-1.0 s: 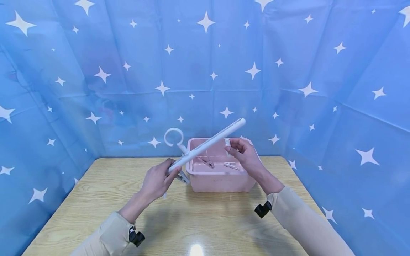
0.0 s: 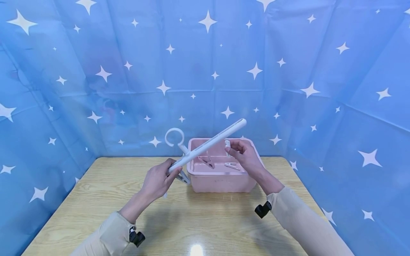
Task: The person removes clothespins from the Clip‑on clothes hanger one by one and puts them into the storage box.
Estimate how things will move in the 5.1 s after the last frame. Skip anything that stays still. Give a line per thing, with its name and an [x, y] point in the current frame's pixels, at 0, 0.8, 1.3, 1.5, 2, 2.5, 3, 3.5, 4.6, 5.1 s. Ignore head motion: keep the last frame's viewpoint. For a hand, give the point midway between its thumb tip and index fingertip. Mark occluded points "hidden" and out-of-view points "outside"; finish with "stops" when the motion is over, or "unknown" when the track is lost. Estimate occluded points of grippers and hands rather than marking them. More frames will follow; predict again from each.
white clothespin: [227, 145] [228, 147] [227, 147] [227, 148] [228, 148] [217, 159] [207, 169] stops
right hand: [230, 148] [229, 149] [230, 150] [229, 150] [230, 150] [230, 147] [228, 149] [226, 150] [223, 150] [221, 152]

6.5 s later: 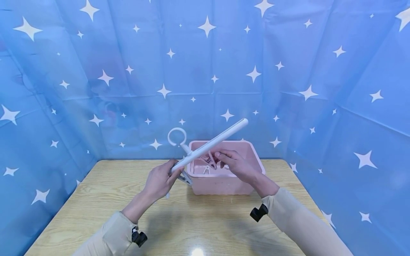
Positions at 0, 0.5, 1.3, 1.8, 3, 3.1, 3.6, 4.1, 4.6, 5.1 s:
pink clothespin: [211, 162] [212, 163] [213, 164] [213, 163] [215, 158] [215, 158] [216, 157] [216, 155] stops

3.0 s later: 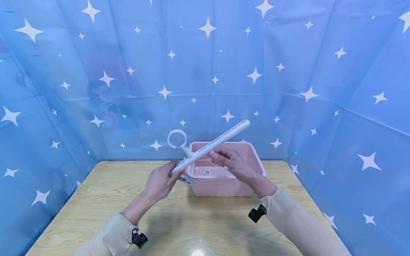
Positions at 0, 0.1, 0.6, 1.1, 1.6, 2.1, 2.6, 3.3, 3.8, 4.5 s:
pink clothespin: [216, 159] [216, 159] [216, 158] [217, 156] [218, 154] [217, 153] [217, 152] [219, 151] stops

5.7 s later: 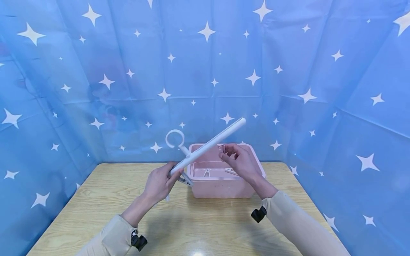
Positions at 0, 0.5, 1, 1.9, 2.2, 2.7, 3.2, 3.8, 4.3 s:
pink clothespin: [222, 150] [223, 151] [225, 151] [226, 151] [226, 151] [227, 152] [226, 166] [216, 173] [216, 173]
right hand: [224, 153] [225, 153] [227, 153] [229, 154] [229, 153] [230, 154] [231, 152] stops

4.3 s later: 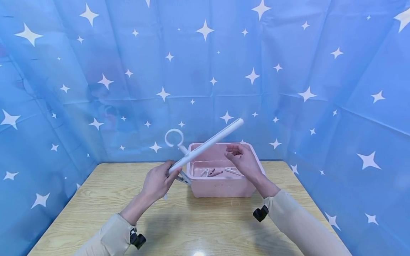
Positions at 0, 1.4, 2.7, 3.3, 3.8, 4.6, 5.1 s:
white clip-on clothes hanger: [191, 156] [189, 157] [190, 157] [190, 158] [189, 160] [190, 162] [191, 167]
left hand: [185, 168] [183, 169] [183, 170] [182, 170] [182, 170] [183, 172] [185, 177]

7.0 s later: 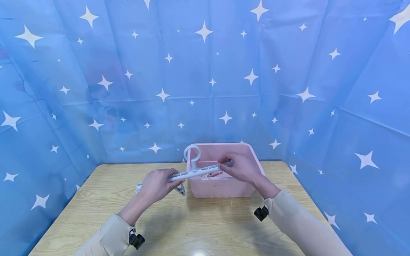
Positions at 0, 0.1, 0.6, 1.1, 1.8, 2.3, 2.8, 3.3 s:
white clip-on clothes hanger: [193, 174] [194, 173] [194, 174] [195, 175] [195, 173] [197, 169] [199, 165] [200, 160]
left hand: [186, 180] [186, 180] [186, 181] [187, 181] [187, 177] [186, 171] stops

